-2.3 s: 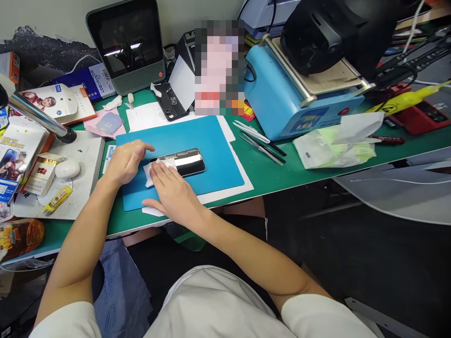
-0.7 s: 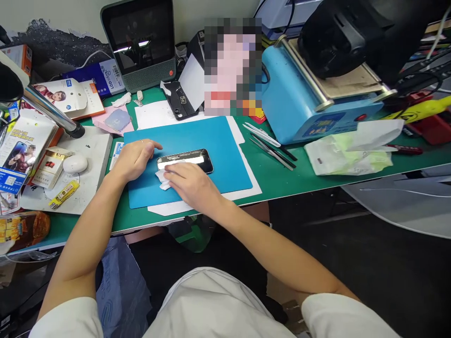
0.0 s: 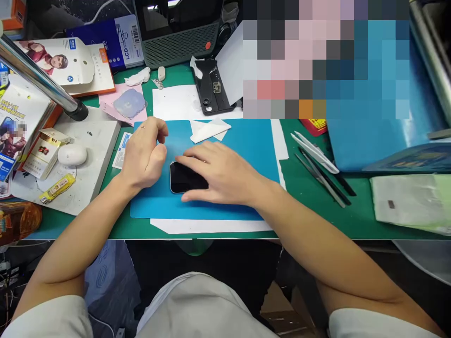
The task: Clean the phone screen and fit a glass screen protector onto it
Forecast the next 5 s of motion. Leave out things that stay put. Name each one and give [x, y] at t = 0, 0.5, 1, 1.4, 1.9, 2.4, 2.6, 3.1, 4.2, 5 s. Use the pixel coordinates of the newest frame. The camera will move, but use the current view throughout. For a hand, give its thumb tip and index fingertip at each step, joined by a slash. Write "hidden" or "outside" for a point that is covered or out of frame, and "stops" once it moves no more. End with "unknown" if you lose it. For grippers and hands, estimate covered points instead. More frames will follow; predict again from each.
black-screen smartphone: [194, 176] [201, 174] [199, 184] [197, 195] [198, 197] [198, 198] [197, 198] [197, 197] [195, 195] [192, 195]
left hand: [166, 140]/[165, 141] [184, 202]/[184, 134] [202, 238]/[208, 140] [203, 243]/[206, 149] [205, 245]/[210, 154] [208, 245]/[212, 154] [207, 246]/[212, 157] [205, 244]/[212, 155] [204, 236]/[212, 153] [204, 237]/[210, 153]
right hand: [178, 193]/[176, 160] [182, 200]/[172, 159] [189, 215]/[191, 160] [192, 215]/[195, 179] [191, 218]/[195, 182] [191, 219]/[197, 184] [190, 219]/[198, 184] [192, 214]/[200, 182] [193, 213]/[201, 181] [191, 217]/[199, 180]

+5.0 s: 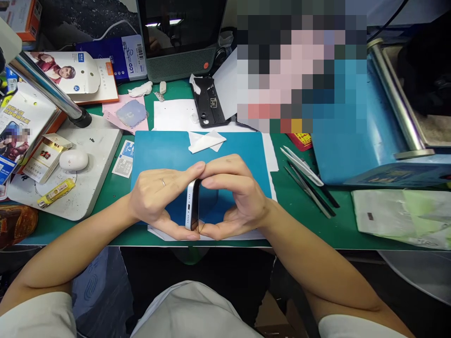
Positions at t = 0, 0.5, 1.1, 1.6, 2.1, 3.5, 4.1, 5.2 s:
black-screen smartphone: [194, 204] [193, 204] [199, 195] [208, 189] [216, 198] [210, 199] stops
white cleaning wipe: [206, 142] [206, 142] [206, 142] [206, 142] [206, 142] [265, 175] [235, 190] [224, 193]
clear glass screen protector: hidden [198, 203] [217, 194] [220, 132] [185, 155] stops
left hand: [202, 244]/[210, 166] [202, 244]/[215, 169] [197, 236]/[207, 166] [188, 210]/[197, 167] [189, 213]/[208, 179] [180, 208]/[202, 184] [180, 206]/[205, 176] [182, 208]/[189, 174]
right hand: [190, 224]/[199, 190] [195, 220]/[213, 183] [212, 216]/[261, 157] [238, 152]/[258, 96] [205, 167]/[201, 120] [266, 174]/[257, 167] [223, 210]/[218, 187] [196, 219]/[213, 186]

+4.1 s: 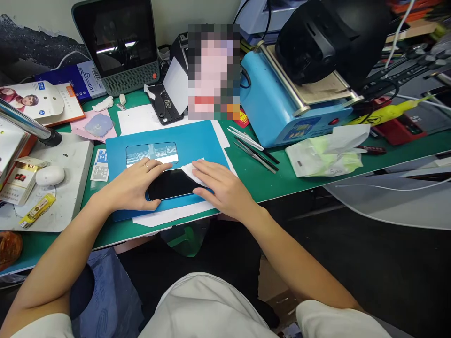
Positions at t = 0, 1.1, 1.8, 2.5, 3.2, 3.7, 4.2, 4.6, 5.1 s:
white cleaning wipe: [197, 171] [191, 176] [150, 180] [156, 200] [149, 185] [151, 190] [151, 191] [151, 198] [164, 190]
left hand: [159, 198]/[173, 166] [160, 198]/[161, 169] [138, 166]/[137, 173] [142, 167]/[144, 175] [140, 158]/[138, 170] [141, 157]/[138, 172] [145, 158]/[140, 173] [146, 158]/[140, 173] [149, 162]/[140, 175]
right hand: [193, 190]/[186, 173] [174, 205]/[183, 174] [126, 221]/[141, 180] [137, 243]/[144, 200] [131, 221]/[143, 183] [135, 222]/[145, 184] [139, 221]/[144, 186] [138, 234]/[144, 194] [150, 234]/[159, 190]

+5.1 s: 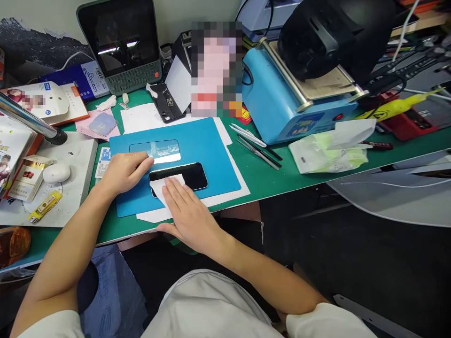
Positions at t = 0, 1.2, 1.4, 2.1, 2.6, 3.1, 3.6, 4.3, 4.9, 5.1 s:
white cleaning wipe: [166, 187] [184, 188] [169, 188] [163, 171] [188, 170] [192, 188] [174, 191] [161, 191] [161, 182] [159, 177]
left hand: [152, 160]/[143, 173] [155, 164]/[153, 168] [156, 164]/[153, 168] [152, 165]/[152, 168] [150, 167]/[155, 168] [152, 167]/[155, 170] [152, 166]/[156, 168] [151, 163]/[154, 171] stops
right hand: [153, 230]/[162, 187] [169, 222]/[178, 187] [154, 229]/[164, 188] [148, 202]/[157, 170] [175, 198]/[183, 167] [180, 218]/[188, 183] [162, 227]/[169, 192] [153, 220]/[152, 192] [171, 192]/[164, 189] [159, 190]/[156, 192]

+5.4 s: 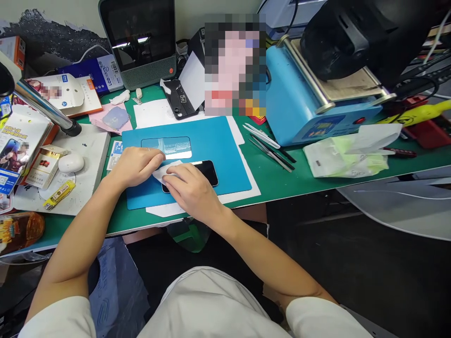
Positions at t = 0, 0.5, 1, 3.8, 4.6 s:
left hand: [160, 156]/[161, 165] [160, 155]/[161, 165] [159, 155]/[162, 164] [162, 154]/[161, 166] [162, 153]/[165, 151]
right hand: [167, 180]/[160, 182] [154, 213]/[159, 176] [147, 216]/[157, 177] [147, 220]/[155, 181] [156, 202]/[161, 170]

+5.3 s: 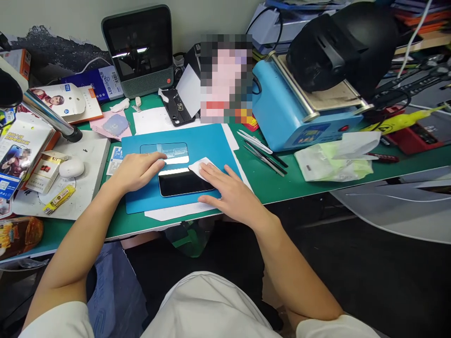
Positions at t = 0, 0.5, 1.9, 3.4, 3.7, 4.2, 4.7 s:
white cleaning wipe: [202, 169] [170, 171] [203, 187] [169, 185] [167, 186] [170, 185] [190, 174]
right hand: [197, 196]/[194, 168] [160, 216]/[163, 177] [197, 216]/[195, 193] [160, 214]/[159, 190] [163, 211]/[159, 193] [166, 207]/[159, 191] [186, 192]/[180, 177]

